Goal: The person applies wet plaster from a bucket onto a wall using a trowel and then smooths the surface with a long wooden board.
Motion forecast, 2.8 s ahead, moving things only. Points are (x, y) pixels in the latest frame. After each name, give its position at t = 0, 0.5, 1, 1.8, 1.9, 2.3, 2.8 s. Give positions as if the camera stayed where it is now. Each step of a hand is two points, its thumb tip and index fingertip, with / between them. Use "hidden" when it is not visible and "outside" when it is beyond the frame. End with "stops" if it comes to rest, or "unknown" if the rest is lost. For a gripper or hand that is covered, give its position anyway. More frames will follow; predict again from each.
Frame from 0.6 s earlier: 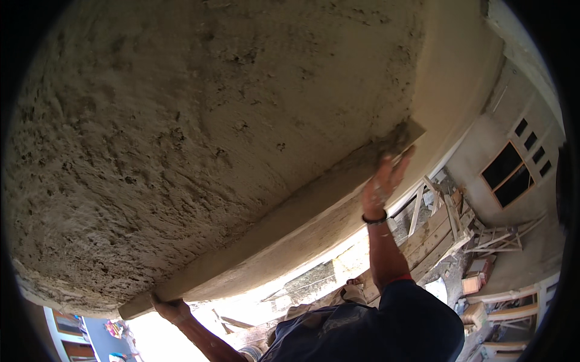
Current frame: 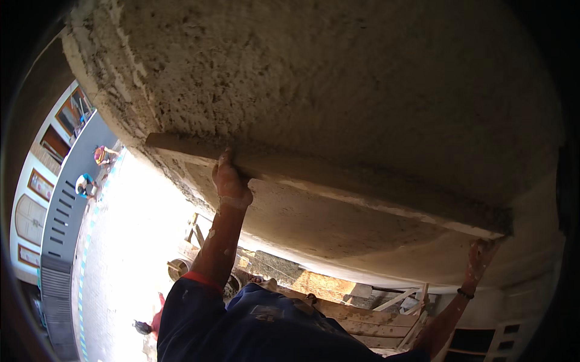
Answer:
long wooden board: (335, 182) (299, 196) (276, 181) (283, 179) (298, 191) (266, 155) (290, 105)
left hand: (224, 150)/(232, 147) (241, 170)/(246, 169) (208, 145)/(206, 144) (217, 151)/(218, 157) (239, 166)/(239, 172) (197, 120)/(196, 125) (175, 71)/(161, 62)
right hand: (479, 244)/(493, 233) (473, 242)/(492, 230) (447, 245)/(470, 236) (451, 249)/(469, 234) (450, 254)/(464, 239) (449, 249)/(469, 234) (469, 215)/(486, 204)

